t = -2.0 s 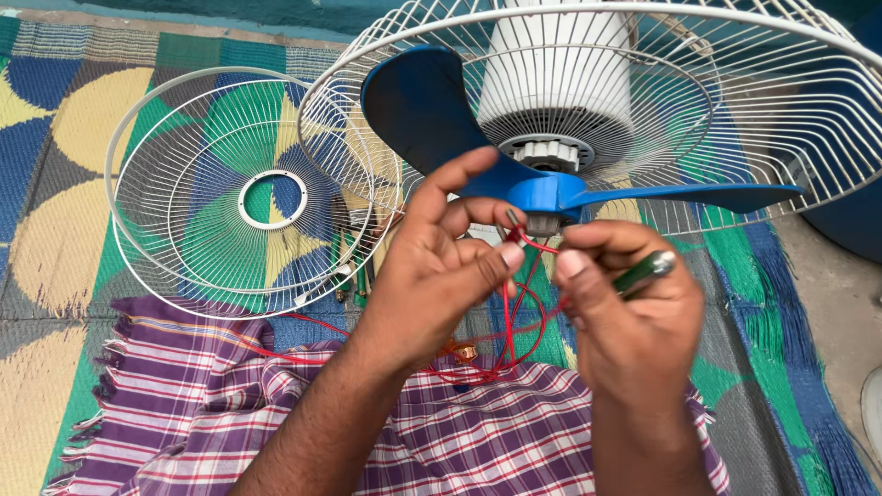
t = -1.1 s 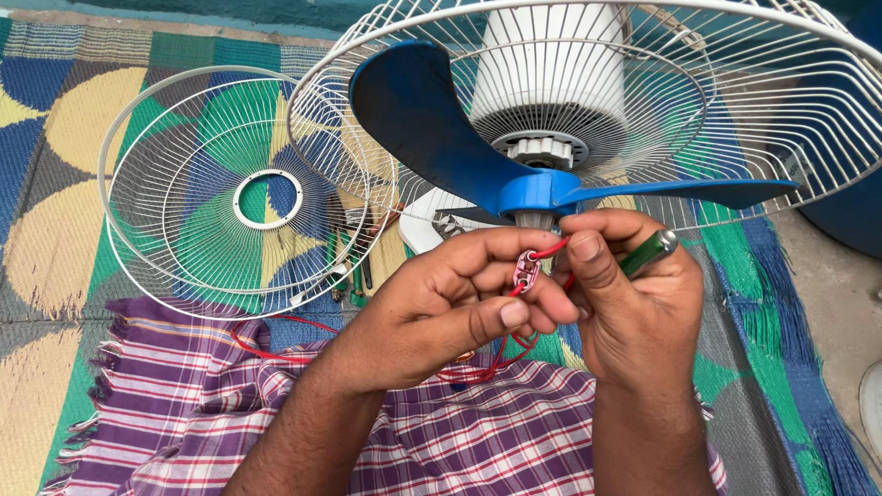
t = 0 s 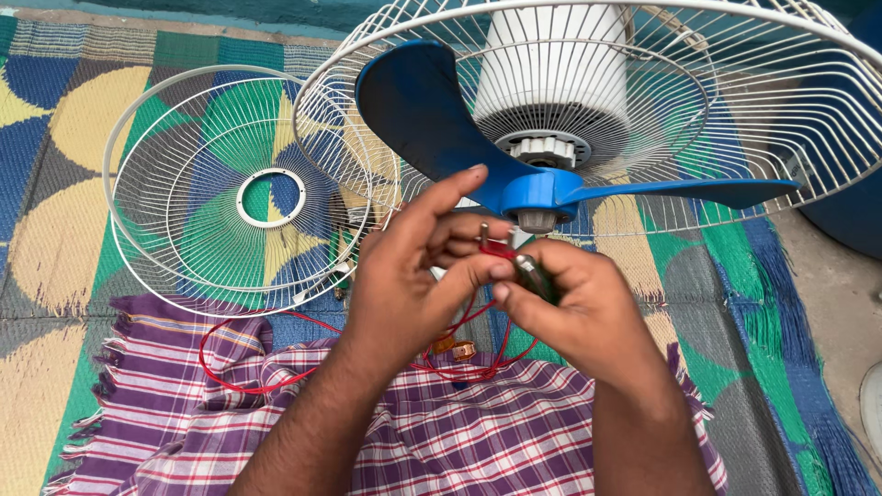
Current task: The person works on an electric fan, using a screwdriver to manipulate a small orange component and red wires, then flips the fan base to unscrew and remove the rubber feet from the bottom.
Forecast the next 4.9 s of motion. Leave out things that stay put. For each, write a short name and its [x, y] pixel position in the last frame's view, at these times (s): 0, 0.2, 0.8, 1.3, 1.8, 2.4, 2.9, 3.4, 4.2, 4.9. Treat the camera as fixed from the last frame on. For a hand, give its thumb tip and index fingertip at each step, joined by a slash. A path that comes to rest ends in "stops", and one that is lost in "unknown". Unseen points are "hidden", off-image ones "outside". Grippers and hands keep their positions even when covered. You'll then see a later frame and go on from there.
green-handled screwdriver: [535, 278] [494, 283] hidden hidden [429, 255] [446, 247] [427, 274] [445, 280] [519, 277] [496, 273]
red power cord with plug: [462, 338] [442, 339] [420, 352] [417, 351] [417, 351] [417, 351] [417, 351] [412, 347] [441, 317] [438, 353]
orange plug cover: [462, 350] [462, 350] hidden hidden [374, 258] [294, 242] stops
left hand: [496, 262]/[477, 174] [464, 281]/[455, 215] [401, 313]/[382, 273] [392, 305]/[385, 286] [386, 267]/[387, 242] [245, 195]/[218, 183] [360, 328]/[341, 329] [359, 341]/[362, 334] [429, 317]/[431, 295] [384, 324]/[380, 322]
right hand: [503, 296]/[501, 287] [475, 300]/[473, 295] [422, 337]/[465, 305] [440, 329]/[457, 315] [413, 257]/[414, 257] [432, 265]/[430, 257] [417, 291]/[420, 279] [433, 295]/[440, 276] [504, 307]/[481, 261] [464, 291]/[457, 276]

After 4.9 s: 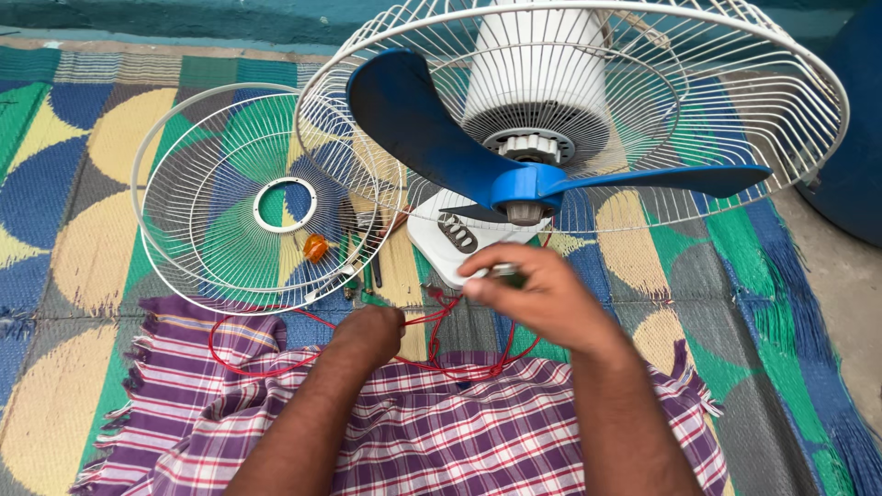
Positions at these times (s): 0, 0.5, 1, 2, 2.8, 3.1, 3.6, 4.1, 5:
table fan with blue blades: [529, 152] [529, 152] [521, 153] [492, 158] [496, 161] [492, 163] [481, 160] [472, 182] [509, 127]
green-handled screwdriver: [502, 273] [740, 255] [699, 252] [814, 203] [809, 244] [837, 237] hidden hidden hidden
left hand: [401, 329]/[398, 328] [414, 337]/[396, 316] [450, 294]/[435, 256] [507, 265]/[435, 161] [502, 262]/[420, 155] [484, 254]/[399, 177] [459, 255]/[396, 206] [457, 269]/[405, 223] [497, 271]/[424, 185]
right hand: [471, 291]/[464, 278] [787, 197]/[752, 207] [800, 220]/[677, 229] [821, 235]/[794, 218] [702, 255]/[790, 241] [782, 246]/[826, 229] [630, 208]/[628, 204] [512, 192]/[516, 183] [501, 180]/[519, 155]

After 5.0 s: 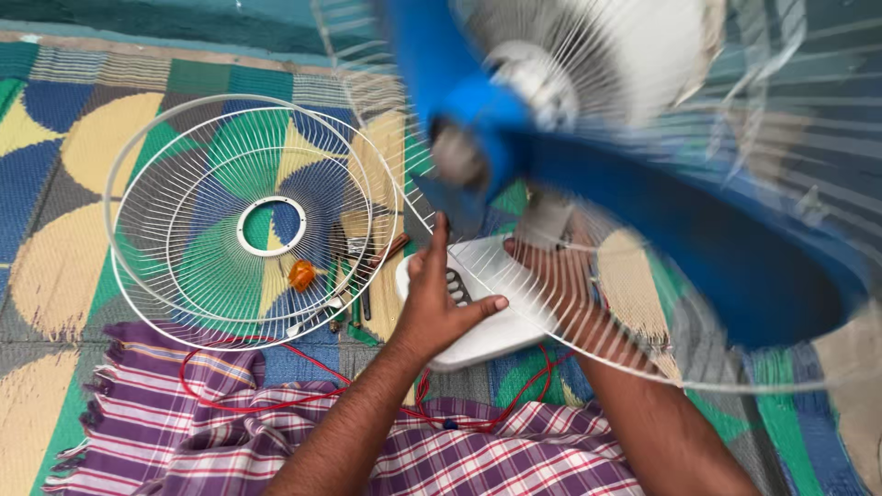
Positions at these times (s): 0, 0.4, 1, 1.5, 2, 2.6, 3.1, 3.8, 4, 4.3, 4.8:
table fan with blue blades: [524, 158] [565, 189] [556, 276] [545, 322] [548, 331] [569, 315] [590, 293] [586, 294] stops
green-handled screwdriver: hidden hidden hidden hidden hidden hidden hidden [605, 223] [631, 227] [619, 212] [611, 217]
left hand: [507, 306]/[437, 213] [462, 396]/[464, 252] outside/[503, 399] [509, 416]/[524, 324] [520, 376]/[557, 281] [522, 344]/[514, 286] [539, 295]/[535, 255] [539, 269]/[532, 226] [522, 244]/[529, 214] [539, 250]/[542, 214] [534, 246]/[537, 214]
right hand: [517, 214]/[535, 188] [526, 271]/[544, 243] [541, 323]/[527, 337] [527, 333]/[515, 338] [556, 336]/[545, 332] [579, 301]/[566, 285] [655, 316]/[646, 288] [599, 239]/[615, 220] [617, 237]/[636, 208] [602, 223]/[650, 191] [593, 223]/[695, 198]

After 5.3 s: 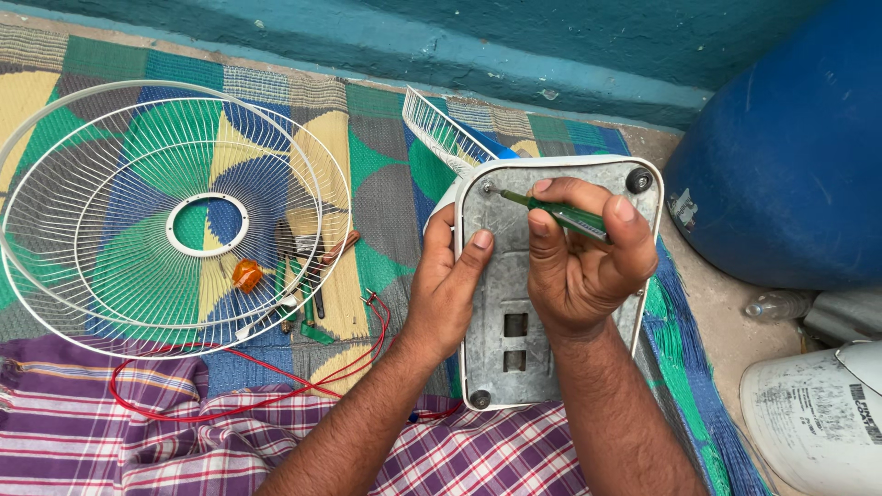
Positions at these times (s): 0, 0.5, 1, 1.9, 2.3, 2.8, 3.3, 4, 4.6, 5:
green-handled screwdriver: [558, 212] [535, 209] [479, 185] [489, 180] hidden hidden hidden [464, 168] [454, 173] [466, 169]
small metal screw: [487, 187] [482, 189] [468, 185] [465, 183] [456, 177] hidden hidden [442, 171] stops
left hand: [480, 237]/[477, 206] [479, 236]/[473, 203] [470, 229]/[470, 200] [464, 226]/[464, 200] [459, 221]/[458, 195] [451, 218]/[454, 192] stops
right hand: [535, 219]/[616, 210] [520, 232]/[566, 195] [512, 198]/[500, 193] [491, 186]/[502, 158] [460, 198]/[475, 163] [439, 203]/[452, 171] [445, 205]/[451, 178] [480, 176]/[478, 159] [463, 188]/[465, 165] [482, 166]/[481, 152]

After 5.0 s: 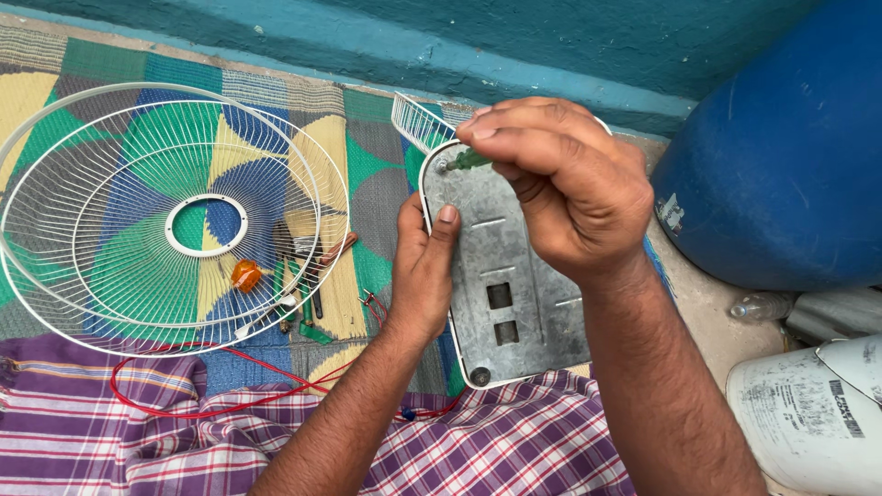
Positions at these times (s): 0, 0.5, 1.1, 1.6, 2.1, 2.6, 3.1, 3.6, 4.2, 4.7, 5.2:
table fan with blue blades: [517, 259] [516, 256] [516, 255] [508, 252] [477, 205] [478, 205] [471, 210] [500, 239] stops
green-handled screwdriver: [469, 160] [558, 120] [520, 169] [495, 201] [401, 425] [386, 331] [396, 438] [680, 172] [632, 132] [615, 139] [604, 139]
left hand: [445, 211]/[445, 189] [449, 211]/[450, 190] [444, 212]/[446, 189] [435, 204]/[439, 189] [384, 181]/[391, 167] [382, 179]/[385, 161] [377, 186]/[381, 166] [439, 220]/[416, 191] [476, 237]/[388, 142] [485, 246]/[417, 140] [487, 251]/[444, 155]
right hand: [483, 157]/[483, 143] [528, 131]/[518, 87] [444, 172]/[448, 160] [458, 177]/[467, 171] [396, 428]/[383, 423] [368, 344]/[366, 339] [412, 458]/[371, 428] [686, 182]/[776, 164] [637, 145]/[684, 123] [617, 154]/[664, 123] [603, 151]/[644, 120]

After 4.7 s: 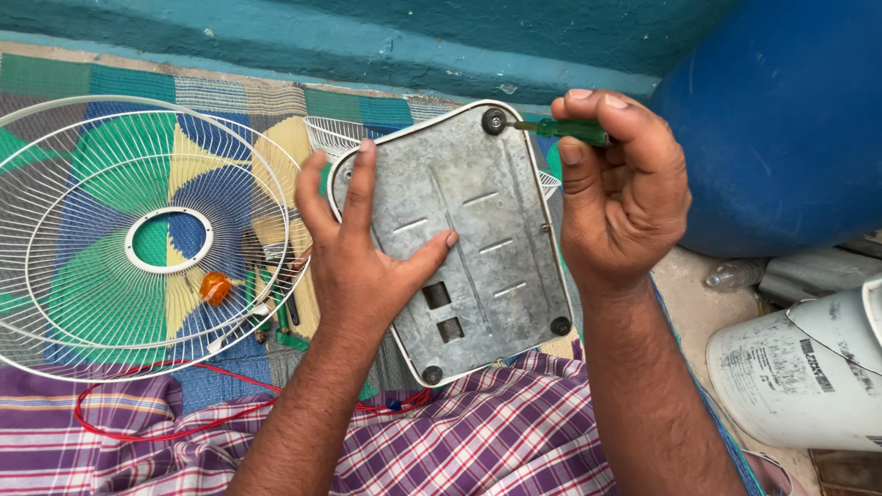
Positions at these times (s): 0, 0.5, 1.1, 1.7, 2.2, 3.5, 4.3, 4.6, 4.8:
green-handled screwdriver: [562, 128] [551, 129] [524, 129] [515, 121] [519, 127] [502, 101] [478, 98] [466, 101] [461, 98]
left hand: [450, 244]/[366, 142] [452, 248]/[396, 155] [454, 245]/[394, 153] [452, 241]/[388, 151] [454, 239]/[393, 153] [440, 247]/[392, 139] stops
right hand: [566, 143]/[608, 109] [552, 141]/[587, 108] [502, 151]/[534, 117] [495, 134]/[523, 103] [493, 143]/[519, 115] [489, 105]/[515, 54] [460, 97]/[477, 71] [469, 92]/[450, 72] [469, 97]/[438, 68]

